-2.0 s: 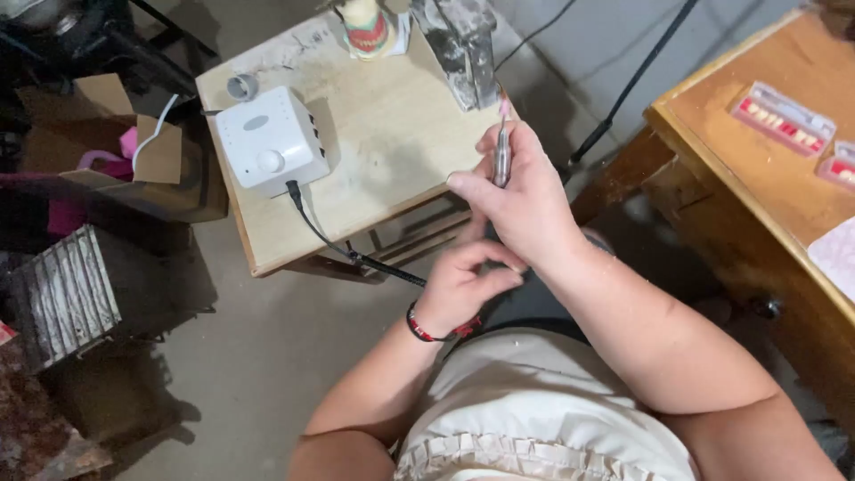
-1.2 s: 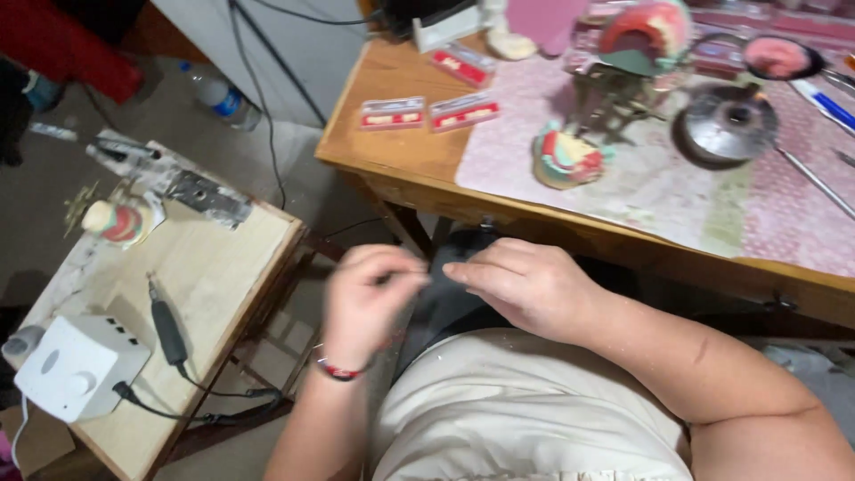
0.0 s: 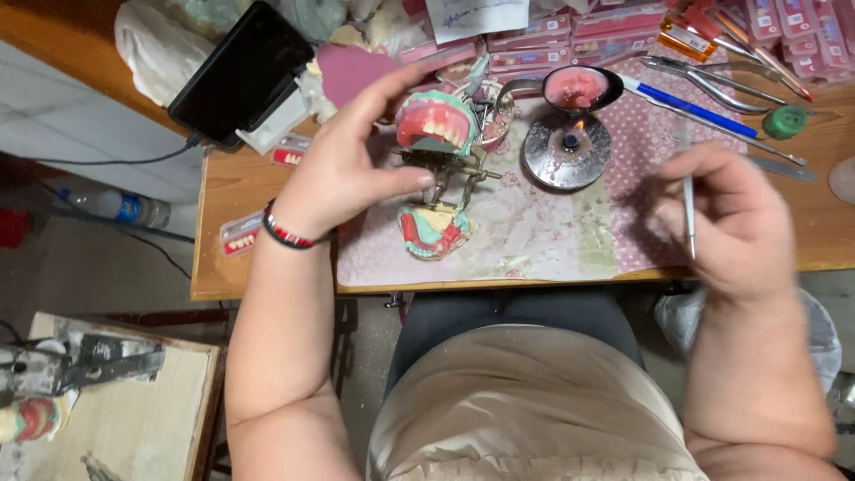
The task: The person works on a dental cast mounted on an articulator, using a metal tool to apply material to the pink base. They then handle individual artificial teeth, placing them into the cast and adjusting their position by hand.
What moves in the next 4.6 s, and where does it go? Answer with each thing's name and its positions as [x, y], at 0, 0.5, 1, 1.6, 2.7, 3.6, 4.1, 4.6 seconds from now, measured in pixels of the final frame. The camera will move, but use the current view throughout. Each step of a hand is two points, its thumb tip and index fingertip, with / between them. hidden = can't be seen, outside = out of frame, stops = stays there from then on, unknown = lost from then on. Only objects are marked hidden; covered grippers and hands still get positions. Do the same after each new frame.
metal wax spatula: [689, 211] [646, 159] [641, 165] [634, 161] [628, 164] [625, 167] [495, 249] [467, 260]
left hand: [436, 178]/[419, 70] [442, 147]/[438, 100] [441, 136]/[438, 112] [430, 123]/[439, 106] [434, 121]/[448, 103] [417, 109]/[436, 88] stops
right hand: [657, 214]/[664, 174] [652, 160]/[635, 150] [649, 175]/[632, 162] [649, 170]/[637, 156] [653, 170]/[640, 160] [650, 173]/[640, 164] [552, 282]/[524, 261] [524, 292]/[497, 271]

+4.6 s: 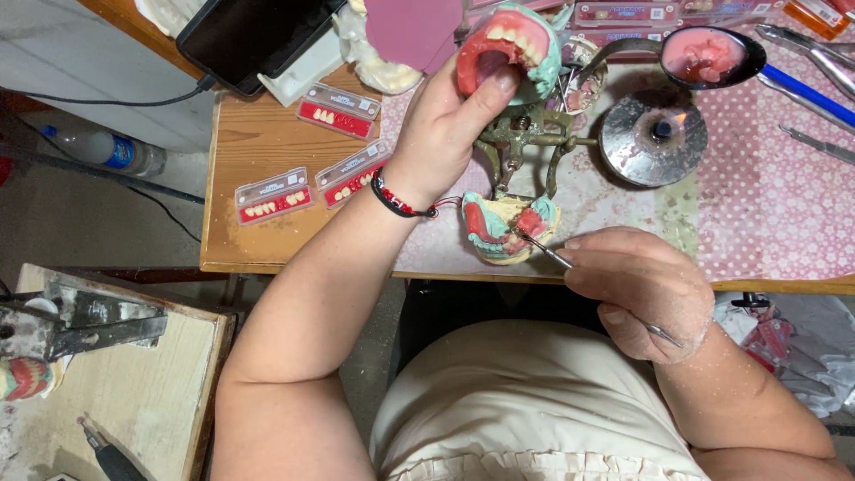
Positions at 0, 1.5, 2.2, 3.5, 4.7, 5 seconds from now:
metal wax spatula: [601, 289] [607, 289] [834, 171] [800, 129] [618, 273] [607, 281]
left hand: [507, 75]/[526, 49] [507, 76]/[520, 52] [500, 68]/[507, 43] stops
right hand: [615, 310]/[572, 278] [614, 310]/[578, 278] [783, 261]/[848, 135] [783, 144]/[782, 117] [621, 278]/[594, 271] [614, 288]/[584, 280]

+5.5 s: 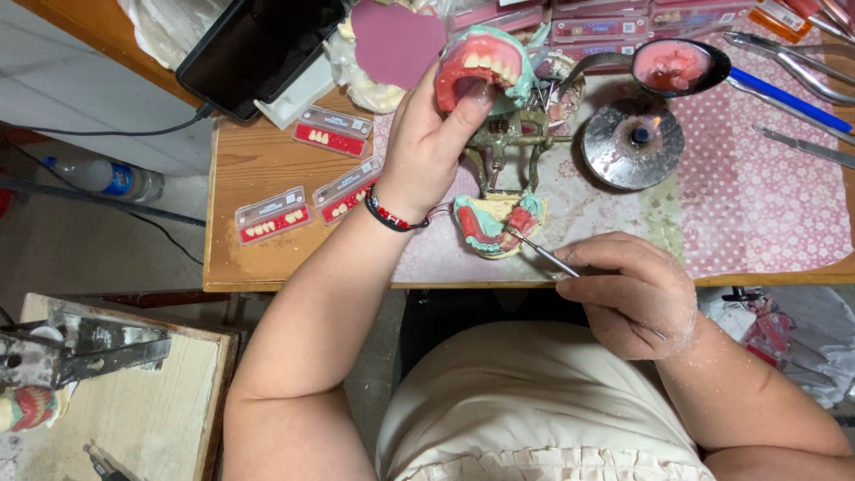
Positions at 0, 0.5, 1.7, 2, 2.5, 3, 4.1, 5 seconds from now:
metal wax spatula: [588, 281] [598, 290] [811, 155] [737, 181] [744, 188] [730, 179] hidden [741, 185]
left hand: [483, 91]/[489, 60] [482, 90]/[487, 59] [500, 80]/[497, 66] [509, 91]/[505, 55] [513, 130]/[481, 28] [419, 186]/[413, 184] [526, 227]/[493, 224] [491, 253]/[467, 172]
right hand: [596, 294]/[563, 287] [607, 301]/[577, 291] [799, 255]/[802, 130] [745, 190]/[736, 176] [780, 189]/[765, 189] [741, 193]/[743, 183] [522, 240]/[519, 216] [508, 216]/[499, 211]

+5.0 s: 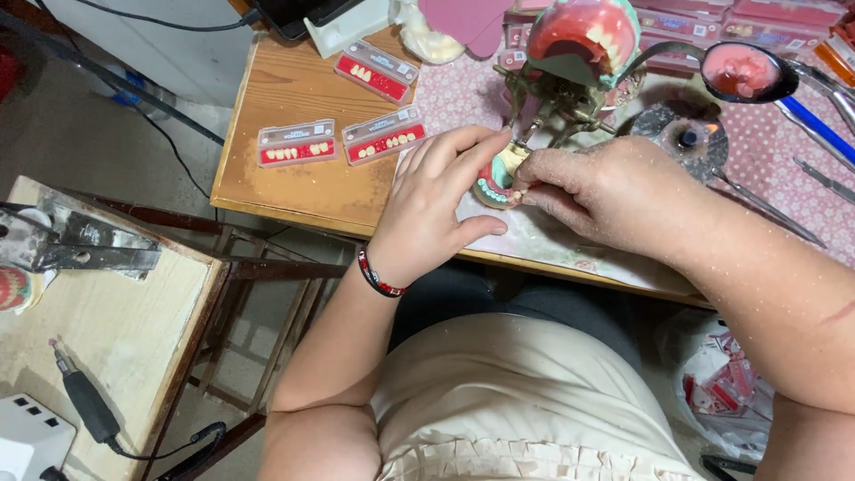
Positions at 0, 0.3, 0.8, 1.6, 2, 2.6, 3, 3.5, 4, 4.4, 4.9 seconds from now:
dental articulator with upper and lower casts: [554, 104] [554, 104] [554, 104] [554, 104] [554, 104] [554, 104] [554, 104] [537, 128] [543, 184] [537, 191] [528, 210]
left hand: [510, 226]/[508, 138] [509, 228]/[507, 136] [507, 229]/[507, 133] [507, 224]/[504, 133] [507, 226]/[504, 131] [510, 230]/[502, 129] [522, 103]/outside [573, 38]/[586, 16] [548, 185]/[568, 101] [518, 215]/[554, 116] [510, 225]/[577, 134]
right hand: [534, 194]/[527, 187] [534, 196]/[526, 189] [530, 198]/[524, 191] [526, 197]/[527, 187] [528, 196]/[523, 186] [534, 196]/[527, 185] [511, 241]/[555, 153] [495, 228]/[537, 166] [522, 249]/[559, 198] [526, 253]/[559, 205] [522, 268]/[549, 220]

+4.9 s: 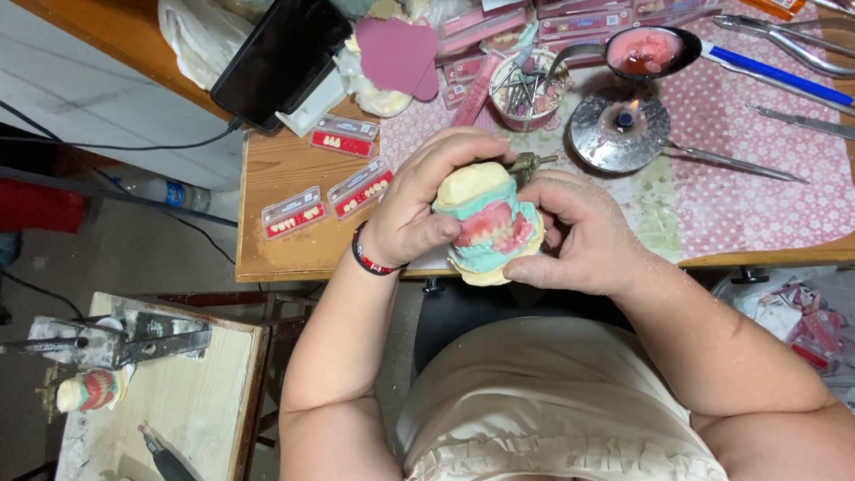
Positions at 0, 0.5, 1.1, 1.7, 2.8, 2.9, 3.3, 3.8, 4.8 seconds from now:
dental articulator with upper and lower casts: [489, 220] [479, 172] [476, 163] [480, 163] stops
metal wax spatula: [735, 162] [735, 162] [735, 162] [782, 121] [564, 276] [566, 275] [554, 274] [551, 273] [575, 264]
left hand: [457, 242]/[507, 145] [471, 107]/[519, 104] [419, 90]/[498, 62] [510, 256]/[468, 217] [503, 237]/[483, 229] [501, 235]/[483, 228] [502, 235]/[481, 229] stops
right hand: [499, 273]/[517, 223] [484, 253]/[493, 197] [517, 229]/[514, 186] [735, 163]/[738, 134] [541, 267]/[565, 282] [542, 269]/[564, 280] [538, 274]/[549, 283] [530, 265]/[557, 283] [542, 248]/[571, 263]

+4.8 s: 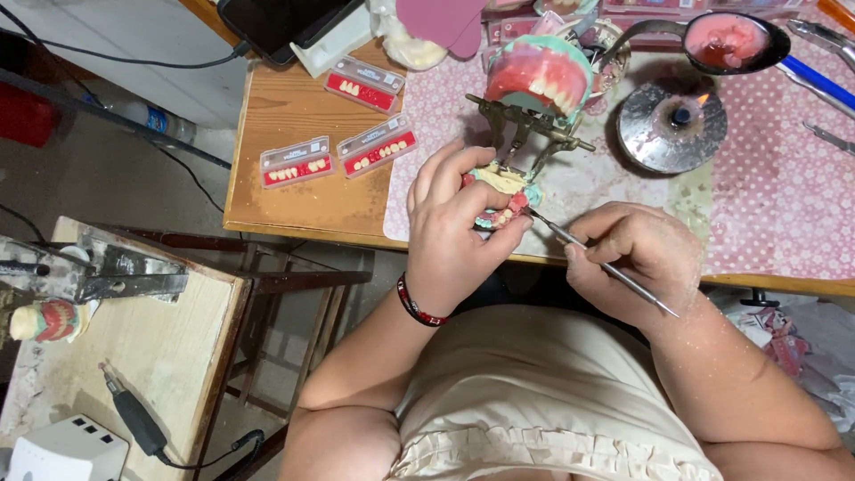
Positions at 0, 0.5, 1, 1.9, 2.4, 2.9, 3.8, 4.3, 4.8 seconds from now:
metal wax spatula: [603, 262] [590, 258] [605, 252] [565, 266] [588, 262] [632, 218] [674, 141] [656, 183] [625, 149]
right hand: [569, 240]/[599, 260] [560, 237]/[583, 268] [568, 233]/[606, 247] [547, 245]/[561, 258] [571, 244]/[588, 262] [577, 197]/[614, 201] [594, 162]/[596, 174] [600, 196]/[598, 210] [594, 164]/[595, 170]

